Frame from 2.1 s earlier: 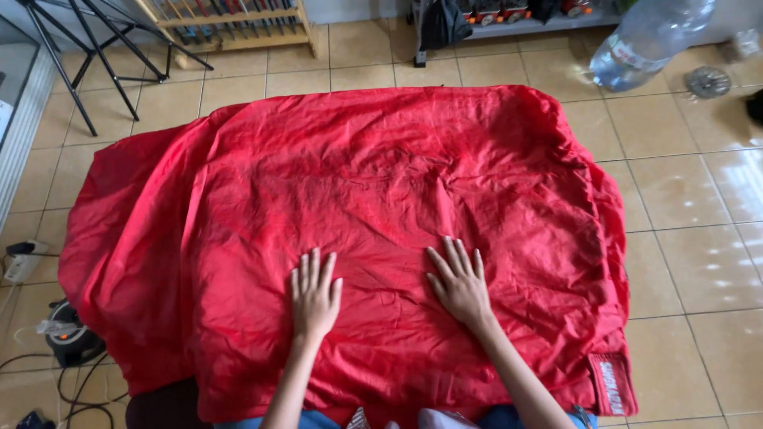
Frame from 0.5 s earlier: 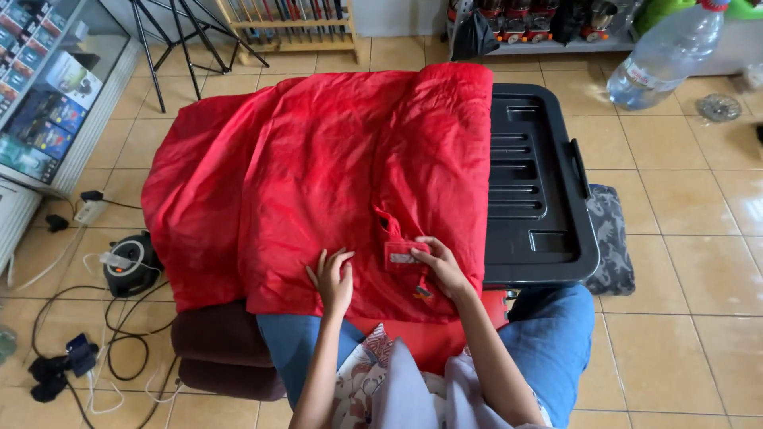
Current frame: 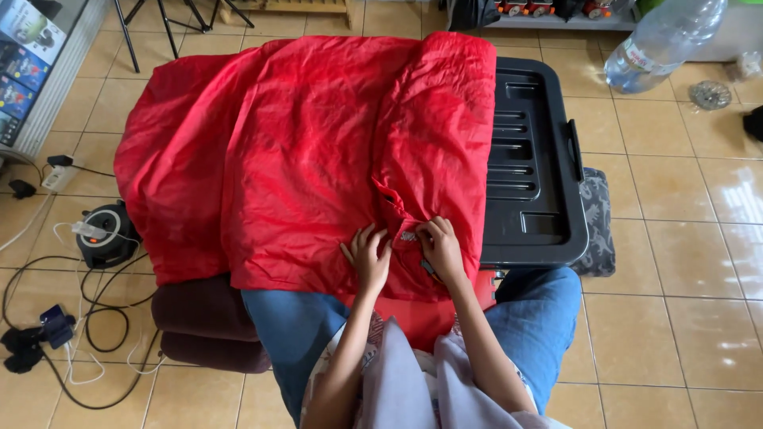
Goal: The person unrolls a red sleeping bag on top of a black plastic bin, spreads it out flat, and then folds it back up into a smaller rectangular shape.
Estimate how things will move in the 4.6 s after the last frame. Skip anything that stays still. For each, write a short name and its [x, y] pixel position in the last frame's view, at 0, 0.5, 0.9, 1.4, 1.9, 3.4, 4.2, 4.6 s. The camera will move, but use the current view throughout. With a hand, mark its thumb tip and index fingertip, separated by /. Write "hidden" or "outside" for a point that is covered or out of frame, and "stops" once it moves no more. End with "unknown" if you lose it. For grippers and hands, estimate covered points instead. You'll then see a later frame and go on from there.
red sleeping bag: [316, 161] [318, 162] [316, 163] [320, 159] [321, 163] [317, 171] [312, 174] [316, 182]
left hand: [391, 242]/[387, 233] [410, 226]/[397, 216] [424, 229]/[414, 228] [413, 234]/[411, 233] [418, 234]/[412, 234] [419, 226]/[406, 226] [387, 208]/[387, 211] [386, 214]/[377, 210]
right hand: [417, 231]/[418, 230] [422, 237]/[422, 228] [440, 231]/[435, 223] [437, 226]/[436, 222] [432, 224]/[436, 224] [441, 207]/[442, 221] [500, 198]/[493, 207] [463, 207]/[457, 195]

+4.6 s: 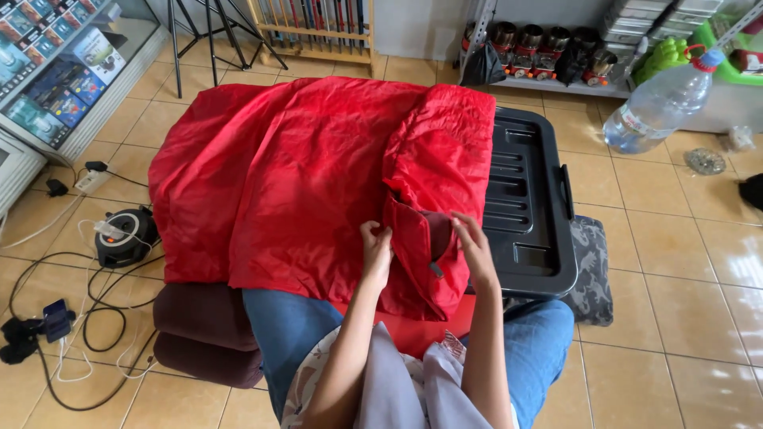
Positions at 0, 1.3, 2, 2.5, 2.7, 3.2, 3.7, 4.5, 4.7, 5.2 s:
red sleeping bag: [328, 191] [328, 190] [340, 184] [372, 176] [378, 177] [379, 182] [379, 184] [382, 172] stops
left hand: [388, 228]/[380, 225] [429, 251]/[429, 255] [430, 266]/[430, 268] [404, 265]/[404, 264] [401, 260]/[397, 265] [390, 254]/[391, 254] [381, 262]/[380, 260] [274, 187]/[274, 164] [327, 189]/[324, 167] [433, 259]/[425, 247]
right hand: [455, 221]/[451, 211] [476, 211]/[471, 211] [538, 220]/[534, 216] [626, 262]/[624, 259] [636, 284]/[634, 280] [553, 252]/[562, 238] [438, 241]/[437, 240] [468, 232]/[465, 233] [466, 245]/[464, 244] [440, 259]/[444, 256]

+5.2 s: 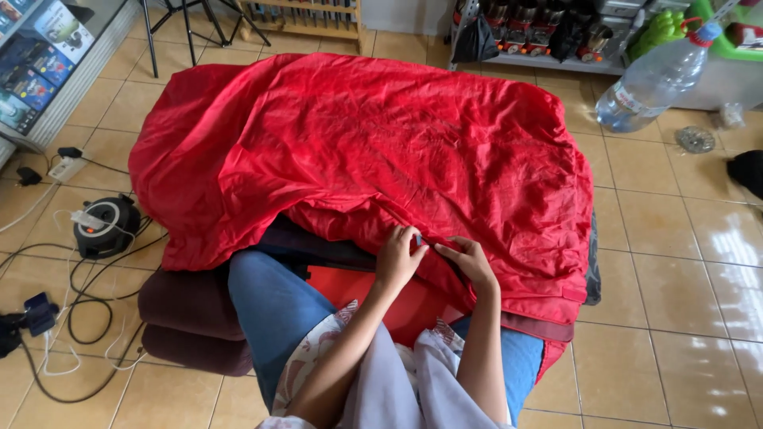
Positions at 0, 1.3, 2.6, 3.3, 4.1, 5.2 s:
red sleeping bag: [370, 161] [376, 165] [375, 166] [376, 180] [369, 164] [409, 171]
left hand: [426, 247]/[418, 234] [346, 222]/[344, 217] [266, 251]/[264, 255] [197, 234]/[189, 251] [128, 204]/[135, 200] [319, 237]/[294, 211]
right hand: [433, 247]/[437, 244] [425, 212]/[438, 209] [405, 209]/[404, 215] [406, 257]/[407, 265] [428, 242]/[445, 228] [432, 208]/[452, 187]

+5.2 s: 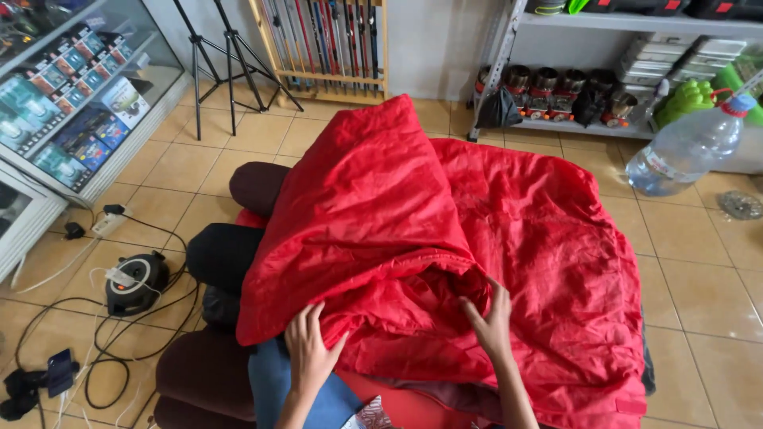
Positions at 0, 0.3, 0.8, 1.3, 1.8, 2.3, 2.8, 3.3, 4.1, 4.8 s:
red sleeping bag: [441, 262] [443, 260] [474, 262] [474, 279] [484, 288] [483, 279] [486, 287] [489, 286] [487, 286] [494, 297]
left hand: [345, 331]/[322, 303] [312, 347]/[303, 321] [352, 331]/[347, 301] [357, 344]/[342, 326] [394, 336]/[373, 312] [356, 335]/[335, 323] [381, 343]/[369, 320] [386, 348]/[356, 333] [351, 345]/[337, 329] [403, 324]/[408, 316]
right hand: [465, 300]/[486, 277] [466, 266]/[475, 257] [580, 314]/[595, 309] [453, 288]/[445, 283] [421, 326]/[417, 311] [411, 337]/[415, 329] [390, 346]/[387, 326] [388, 353]/[383, 338] [425, 309]/[427, 313] [422, 304]/[423, 302]

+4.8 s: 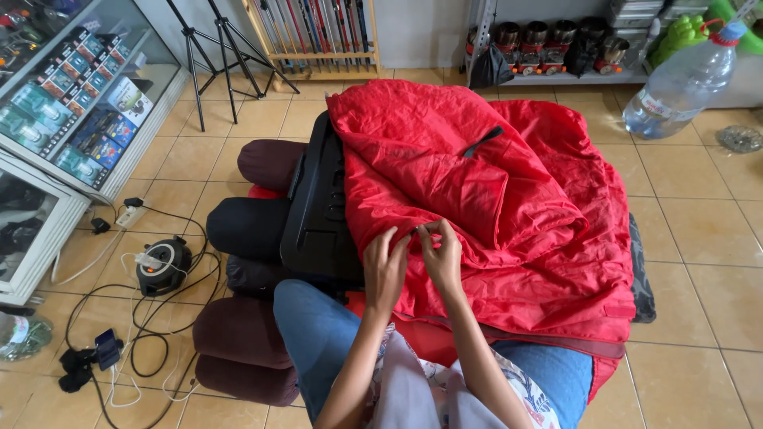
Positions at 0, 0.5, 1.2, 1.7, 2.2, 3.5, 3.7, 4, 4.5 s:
red sleeping bag: [483, 214] [480, 215] [468, 220] [459, 221] [468, 216] [468, 216] [467, 216] [462, 215] [461, 217]
left hand: [405, 247]/[408, 240] [391, 254]/[395, 249] [314, 267]/[317, 259] [432, 240]/[435, 225] [438, 239]/[438, 225] [440, 244]/[429, 235] [428, 236]/[424, 229] [403, 231]/[399, 224] [345, 229]/[341, 226]
right hand: [419, 229]/[420, 228] [426, 235]/[428, 238] [465, 221]/[468, 225] [453, 219]/[456, 221] [451, 219]/[453, 222] [443, 221]/[448, 224] [447, 222]/[453, 225] [466, 217]/[471, 222] [489, 217]/[492, 220]

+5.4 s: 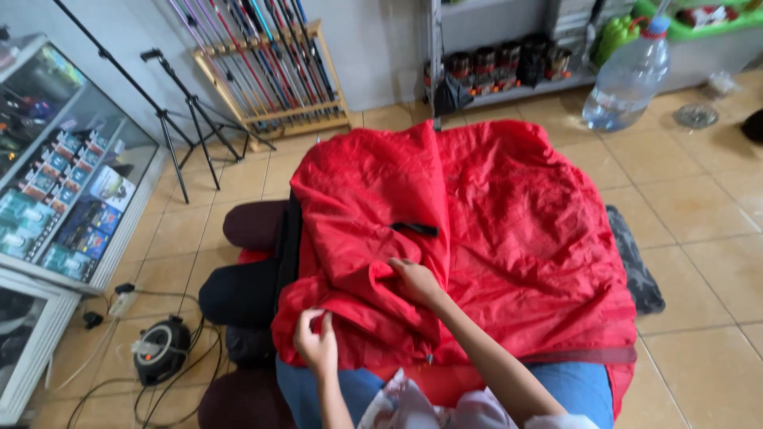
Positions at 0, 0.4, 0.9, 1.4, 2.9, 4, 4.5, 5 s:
red sleeping bag: [455, 250] [442, 252] [450, 251] [452, 250] [439, 255] [435, 253] [429, 257] [429, 261]
left hand: [325, 313]/[322, 313] [302, 312]/[297, 316] [319, 306]/[319, 293] [400, 342]/[376, 319] [442, 353]/[431, 318] [382, 322]/[371, 298] [312, 325]/[296, 308] [464, 322]/[463, 307]
right hand: [383, 279]/[391, 269] [597, 224]/[614, 208] [619, 281]/[624, 270] [462, 288]/[455, 288] [448, 320]/[452, 317] [486, 307]/[494, 304] [496, 304]/[499, 306] [485, 304]/[484, 301]

